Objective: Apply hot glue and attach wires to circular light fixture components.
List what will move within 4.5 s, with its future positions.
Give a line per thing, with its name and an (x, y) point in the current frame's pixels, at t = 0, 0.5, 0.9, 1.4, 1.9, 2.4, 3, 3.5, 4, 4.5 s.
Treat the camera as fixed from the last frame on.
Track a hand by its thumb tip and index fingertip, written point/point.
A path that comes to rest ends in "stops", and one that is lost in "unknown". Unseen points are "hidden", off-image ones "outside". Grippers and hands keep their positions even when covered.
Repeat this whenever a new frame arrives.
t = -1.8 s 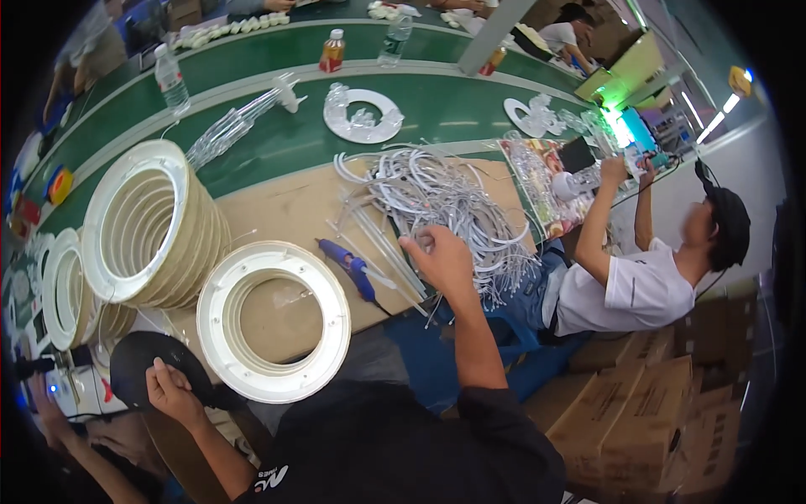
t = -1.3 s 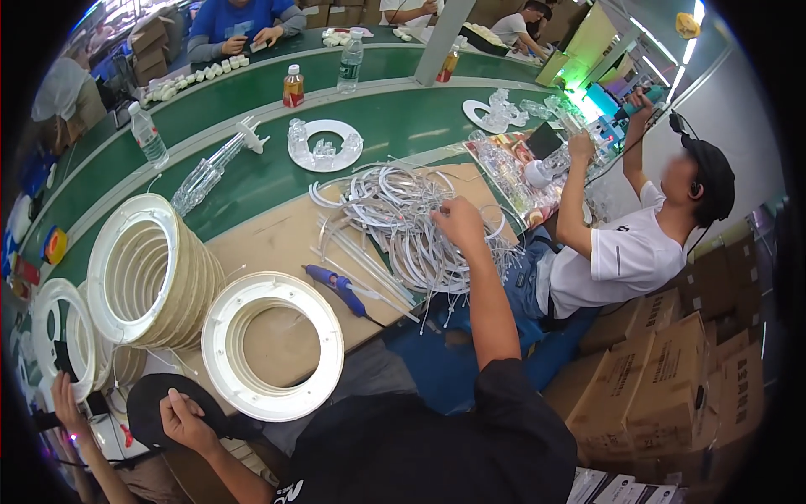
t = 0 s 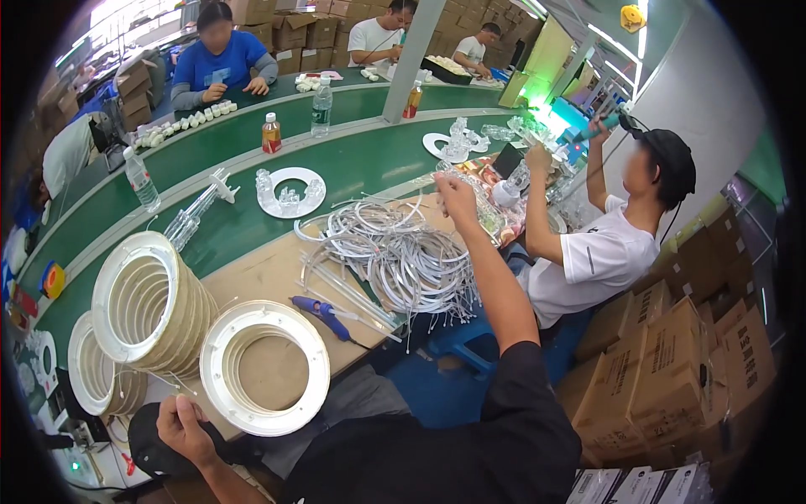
white LED strip with wire: (424, 186) (447, 176) (382, 146) (299, 187) (253, 384) (248, 361) (269, 342) (300, 355) (301, 415) (271, 359)
left hand: (174, 396)/(187, 405) (292, 348)/(292, 337) (360, 212)/(347, 165) (162, 288)/(176, 248) (207, 422)/(200, 415) (214, 409)/(207, 406) (215, 373)/(209, 361) (245, 376)/(232, 361) (283, 443)/(227, 427) (217, 393)/(199, 362)
right hand: (420, 192)/(427, 205) (434, 149)/(431, 164) (387, 148)/(372, 166) (289, 340)/(272, 306) (333, 389)/(318, 378) (310, 319)/(307, 309) (345, 338)/(337, 324) (362, 356)/(349, 343) (329, 379)/(314, 371) (325, 357)/(318, 345)

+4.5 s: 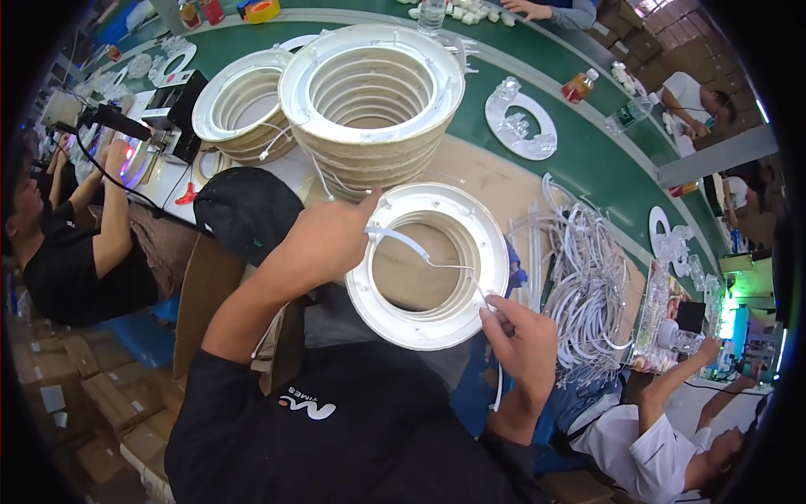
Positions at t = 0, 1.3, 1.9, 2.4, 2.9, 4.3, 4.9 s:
white LED strip with wire: (443, 265) (435, 201) (430, 200) (430, 201) (433, 198) (435, 208) (435, 208)
left hand: (357, 234)/(369, 192) (368, 268)/(372, 234) (367, 266)/(366, 240) (376, 274)/(367, 242) (372, 322)/(381, 279) (388, 316)/(394, 239) (394, 305)/(395, 256)
right hand: (485, 315)/(491, 300) (479, 230)/(485, 222) (481, 233)/(472, 216) (476, 240)/(471, 223) (440, 336)/(436, 313) (540, 316)/(543, 305) (504, 280)/(516, 277)

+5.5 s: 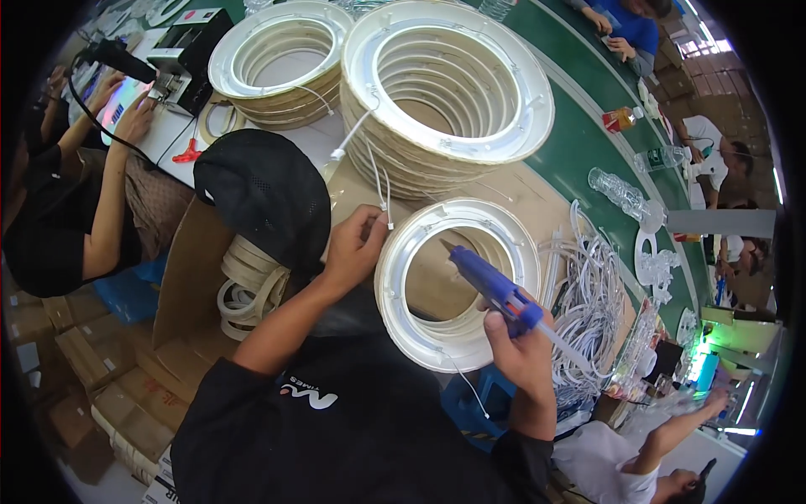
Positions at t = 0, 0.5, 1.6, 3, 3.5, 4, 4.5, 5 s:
blue hot glue gun: (495, 287) (467, 254) (470, 259) (442, 306) (456, 311) (438, 320) stops
right hand: (482, 315)/(491, 307) (467, 292)/(486, 296) (473, 296)/(492, 305) (458, 359)/(479, 342) (464, 370)/(483, 350) (449, 367)/(473, 350) stops

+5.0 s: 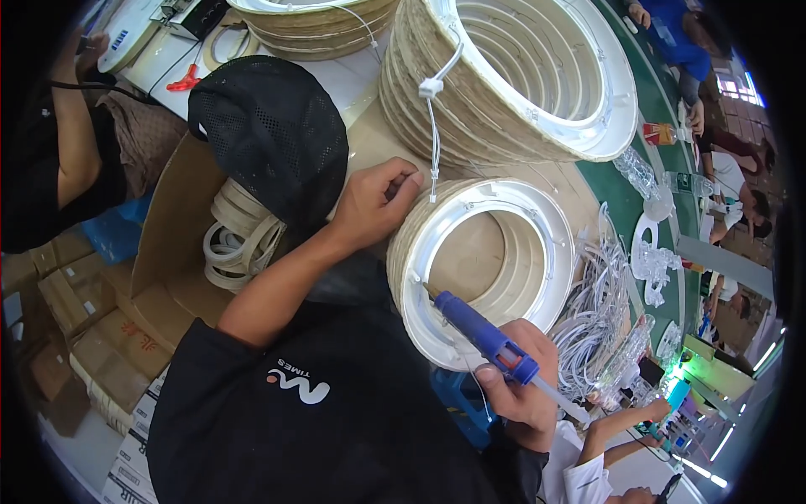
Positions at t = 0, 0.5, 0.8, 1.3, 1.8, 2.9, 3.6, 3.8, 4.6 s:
blue hot glue gun: (485, 335) (483, 336) (485, 335) (541, 373) (540, 312) (547, 223) (534, 252) (523, 274) (576, 334)
left hand: (420, 178)/(416, 180) (419, 180)/(414, 181) (418, 183)/(412, 183) (411, 178)/(409, 174) (396, 113)/(408, 105) (499, 272)/(495, 270) (442, 312)/(440, 313) (436, 246)/(440, 248) (405, 165)/(404, 169)
right hand: (467, 371)/(495, 353) (465, 369)/(494, 355) (466, 371)/(493, 352) (522, 403)/(525, 362) (535, 316)/(525, 305) (523, 226)/(533, 219) (515, 259)/(519, 253) (511, 278)/(513, 274) (556, 344)/(559, 329)

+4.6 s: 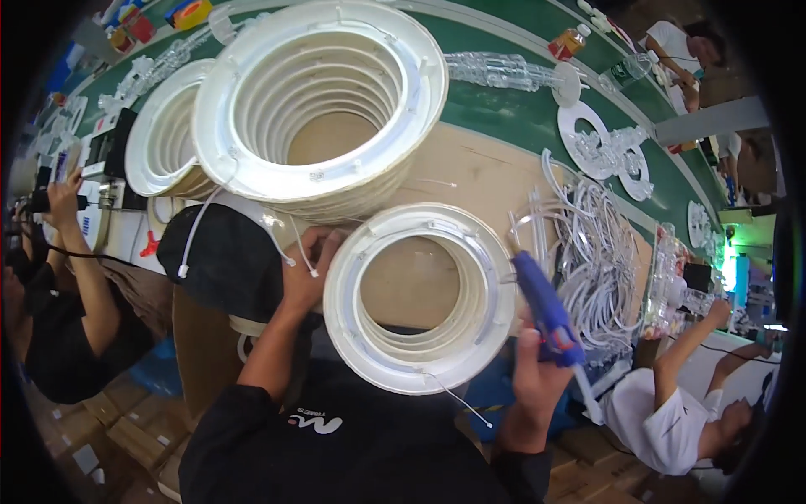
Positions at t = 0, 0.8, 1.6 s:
blue hot glue gun: (545, 309) (485, 271) (487, 274)
right hand: (522, 331)/(528, 311) (463, 299)/(485, 305) (466, 298)/(488, 308)

